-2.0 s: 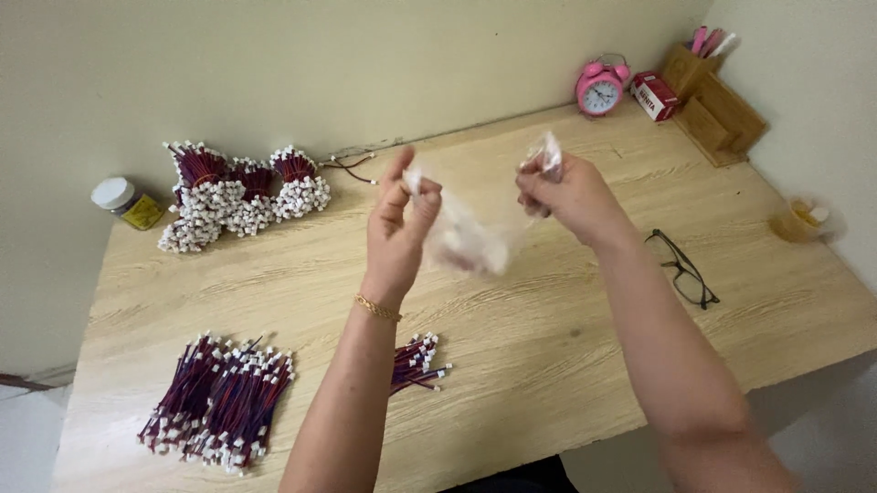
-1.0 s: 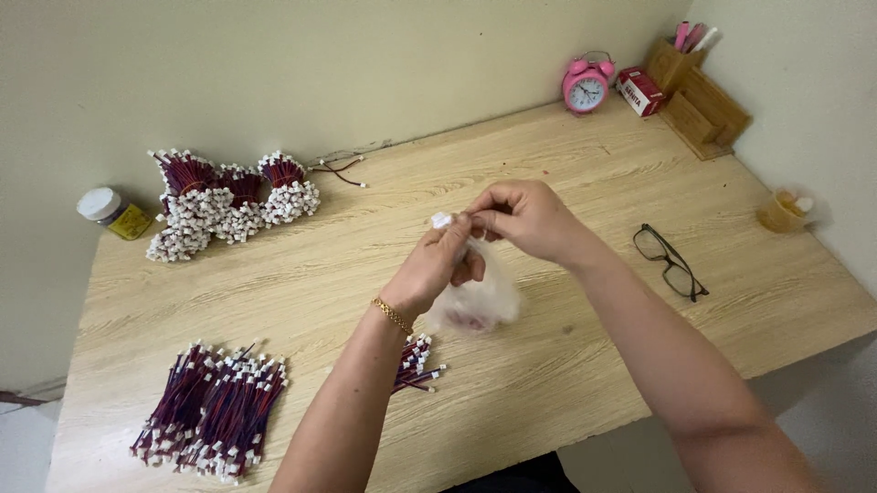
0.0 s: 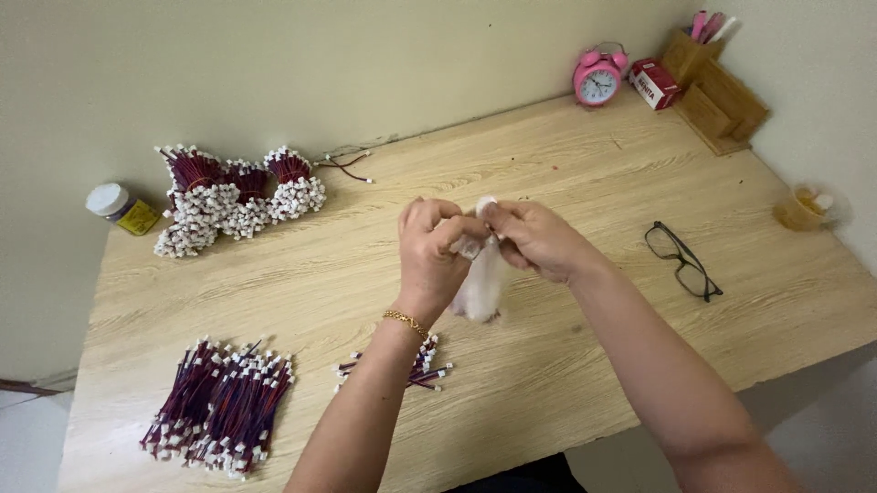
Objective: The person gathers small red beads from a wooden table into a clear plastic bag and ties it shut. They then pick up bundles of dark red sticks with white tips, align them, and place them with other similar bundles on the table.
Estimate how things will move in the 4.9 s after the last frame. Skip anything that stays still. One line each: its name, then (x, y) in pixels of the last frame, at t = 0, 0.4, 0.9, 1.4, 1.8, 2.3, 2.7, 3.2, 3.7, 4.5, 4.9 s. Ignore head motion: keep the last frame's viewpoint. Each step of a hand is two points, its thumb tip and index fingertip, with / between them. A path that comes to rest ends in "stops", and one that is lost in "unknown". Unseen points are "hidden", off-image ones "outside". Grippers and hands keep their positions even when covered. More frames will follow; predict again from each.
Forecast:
clear plastic bag: (478, 285) (491, 218) (494, 261) (490, 274) (477, 282) (507, 261) (495, 300) (481, 273) (460, 203) (459, 148) (459, 148)
bundle of white-tipped red wires: (415, 367) (415, 367) (415, 367) (415, 367) (415, 367) (415, 367) (415, 367) (415, 367) (415, 367) (379, 363) (372, 347)
left hand: (483, 227)/(481, 233) (476, 269)/(485, 276) (473, 212)/(463, 209) (490, 234)/(489, 228) (473, 220)/(477, 226) (499, 262)/(503, 247) (482, 235)/(488, 224) (473, 234)/(471, 227) (393, 237)/(372, 202) (386, 381)/(392, 351) (378, 361)/(381, 327)
right hand: (487, 204)/(479, 233) (527, 166)/(529, 177) (475, 230)/(475, 223) (473, 213)/(463, 207) (503, 208)/(509, 195) (501, 219)/(500, 206) (489, 229)/(484, 224) (489, 228)/(484, 230) (480, 165)/(485, 171) (456, 332)/(447, 308) (455, 367)/(447, 349)

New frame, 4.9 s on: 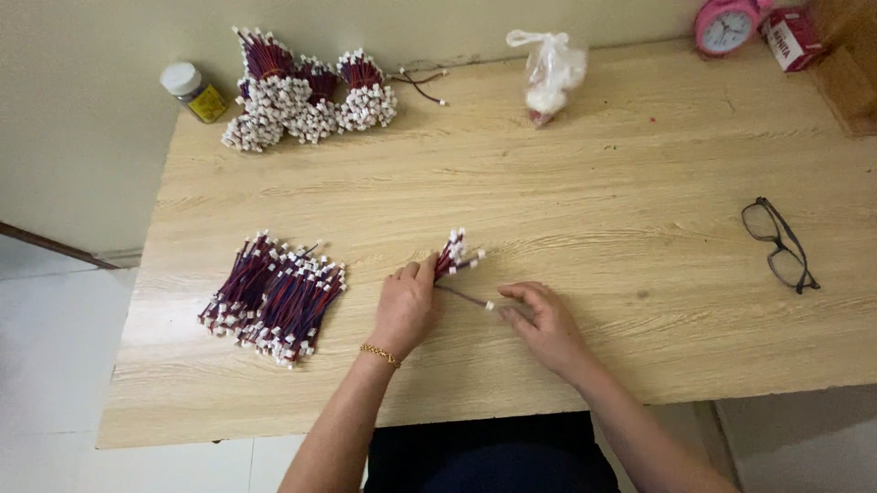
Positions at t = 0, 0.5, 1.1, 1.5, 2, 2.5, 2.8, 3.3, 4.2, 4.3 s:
bundle of white-tipped red wires: (443, 266) (528, 241) (496, 226) (473, 229) (458, 248) (433, 272) (453, 279) (360, 265) (351, 258) (335, 262)
left hand: (427, 289)/(435, 256) (488, 251)/(473, 205) (515, 275)/(461, 210) (501, 260)/(450, 208) (489, 251)/(496, 250) (495, 261)/(495, 253) (495, 273)/(483, 245) (400, 200)/(408, 199) (384, 186)/(399, 198) (371, 190)/(389, 191)
right hand: (506, 309)/(500, 289) (456, 248)/(470, 213) (469, 245)/(501, 197) (465, 250)/(499, 192) (466, 246)/(503, 169) (470, 273)/(469, 236) (440, 297)/(442, 247) (479, 228)/(486, 184) (507, 235)/(491, 184) (530, 235)/(519, 188)

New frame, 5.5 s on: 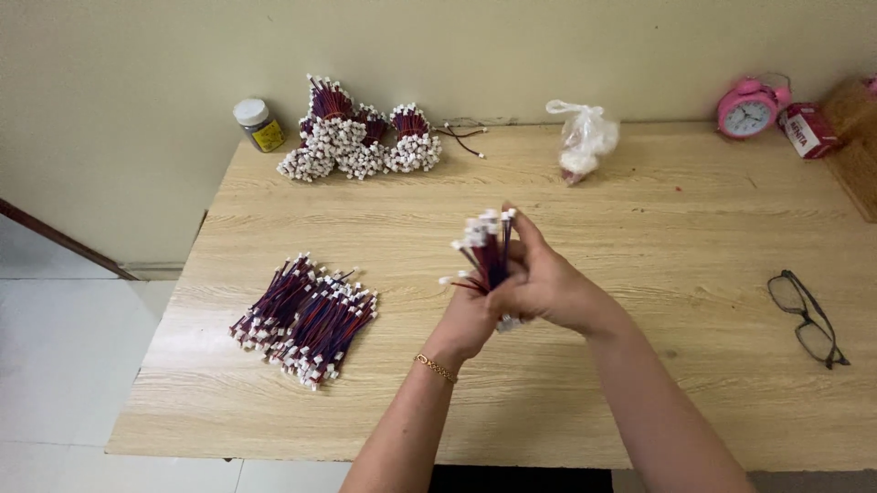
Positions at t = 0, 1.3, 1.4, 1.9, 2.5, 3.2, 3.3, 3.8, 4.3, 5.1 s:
bundle of white-tipped red wires: (489, 266) (492, 302) (492, 307) (427, 330) (338, 446) (366, 437) (379, 418) (396, 331) (395, 325) (401, 344)
large pile of white-tipped red wires: (306, 319) (306, 319) (306, 319) (306, 319) (287, 327) (412, 290) (445, 280) (490, 266) stops
left hand: (515, 267)/(519, 282) (498, 272)/(511, 280) (497, 270)/(510, 278) (419, 291)/(436, 309) (333, 424)/(356, 432) (359, 403)/(374, 429) (371, 380)/(384, 408) (360, 295)/(379, 298) (366, 297)/(389, 304) (381, 315)/(401, 329)
right hand: (482, 318)/(506, 210) (549, 152)/(487, 154) (483, 227)/(454, 242) (443, 197)/(427, 188) (224, 373)/(202, 301) (375, 341)/(349, 323) (403, 320)/(379, 301) (475, 295)/(469, 267) (447, 386)/(452, 322) (541, 317)/(540, 291)

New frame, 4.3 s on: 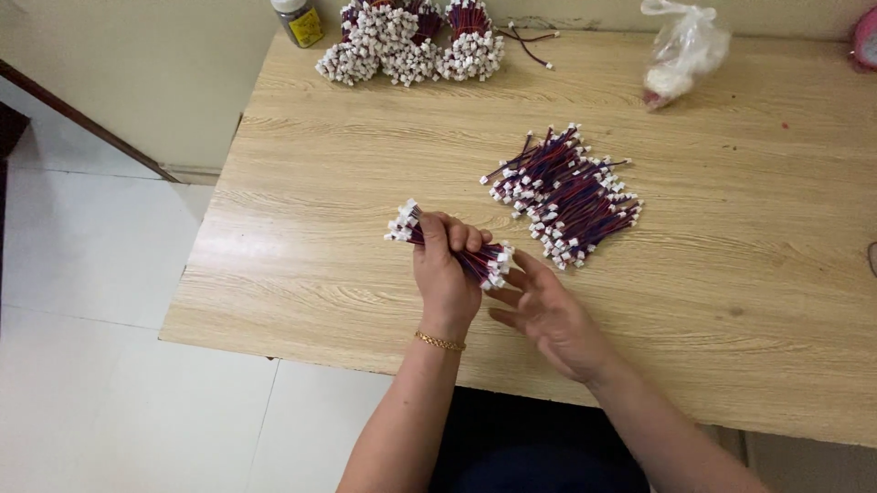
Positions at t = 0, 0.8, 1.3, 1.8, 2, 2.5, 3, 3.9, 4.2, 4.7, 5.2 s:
bundle of white-tipped red wires: (451, 246) (453, 268) (463, 215) (545, 174) (545, 230) (541, 266) (514, 274) (516, 276) (515, 275) (525, 248) (535, 230)
large pile of white-tipped red wires: (565, 196) (565, 196) (570, 184) (589, 178) (567, 177) (554, 207) (547, 178) stops
handful of white-tipped red wires: hidden hidden hidden hidden hidden hidden (633, 137) (637, 166) (631, 163) (638, 155) (574, 210)
left hand: (422, 214)/(446, 225) (435, 236)/(454, 252) (489, 195)/(494, 213) (558, 191)/(540, 195) (563, 240)/(545, 231) (565, 269)/(546, 266) (543, 267)/(537, 273) (541, 266)/(546, 266) (540, 267)/(545, 264) (558, 242)/(566, 238) (589, 245)/(585, 228)
right hand: (505, 316)/(510, 250) (606, 255)/(609, 227) (580, 220)/(623, 211) (585, 192)/(621, 179) (579, 195)/(607, 159) (548, 202)/(570, 197) (619, 138)/(617, 125) (618, 152)/(629, 139) (617, 149)/(628, 137) (628, 134)/(627, 145) (554, 193)/(540, 177)

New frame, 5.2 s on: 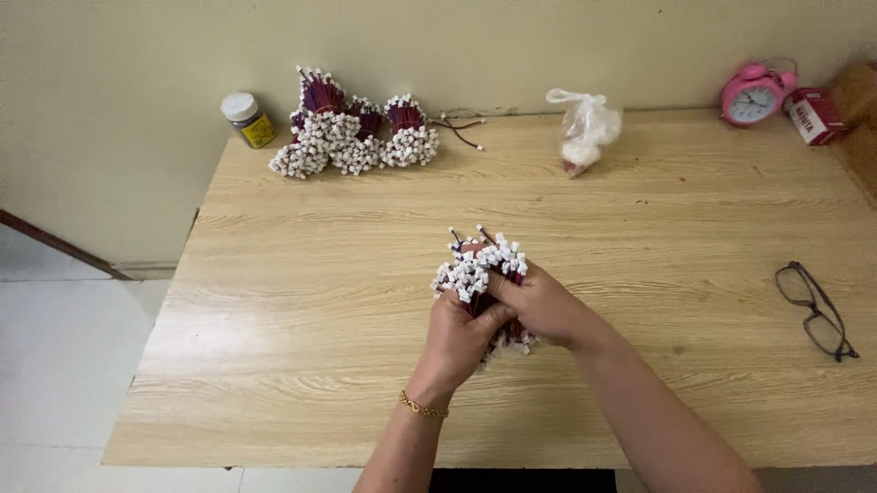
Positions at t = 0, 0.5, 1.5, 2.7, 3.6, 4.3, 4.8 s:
bundle of white-tipped red wires: (471, 301) (482, 328) (482, 351) (485, 341) (487, 350) (472, 346) (424, 352)
large pile of white-tipped red wires: (473, 249) (473, 249) (473, 249) (473, 249) (473, 249) (473, 249) (487, 295)
left hand: (521, 309)/(515, 294) (503, 297)/(505, 303) (507, 339)/(502, 321) (507, 335)/(510, 310) (515, 333)/(516, 330) (480, 313)/(491, 316) (421, 316)/(432, 317)
right hand: (486, 264)/(473, 250) (481, 293)/(480, 236) (481, 320)/(450, 288) (481, 316)/(478, 301) (472, 303)/(452, 292) (458, 271)/(441, 265) (478, 286)/(498, 277)

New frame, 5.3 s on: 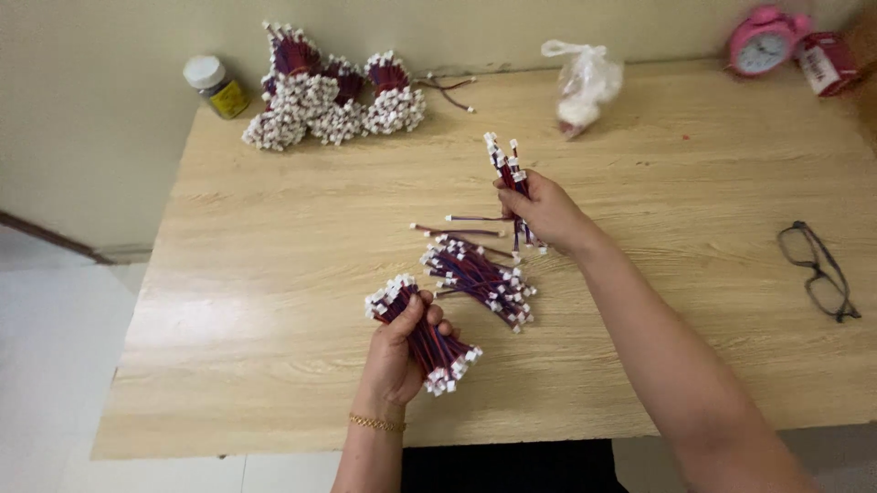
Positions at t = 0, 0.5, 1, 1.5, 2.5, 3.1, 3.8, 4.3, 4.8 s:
bundle of white-tipped red wires: (422, 334) (436, 335) (439, 332) (481, 272) (480, 338) (468, 317) (473, 315) (479, 317) (473, 305)
handful of white-tipped red wires: (514, 189) (558, 212) (562, 210) (530, 232) hidden hidden hidden hidden hidden
left hand: (420, 298)/(431, 298) (432, 298)/(444, 300) (446, 299)/(451, 296) (526, 276)/(510, 248) (497, 309)/(512, 308) (497, 309)/(495, 292) (505, 319)/(498, 280) (505, 297)/(505, 293) (488, 275)/(491, 270)
right hand: (502, 192)/(502, 191) (538, 205)/(546, 194) (554, 190)/(553, 182) (497, 238)/(495, 238) (483, 282)/(457, 227) (474, 282)/(454, 258) (481, 295)/(478, 282) (486, 260)/(465, 251) (473, 253)/(456, 215)

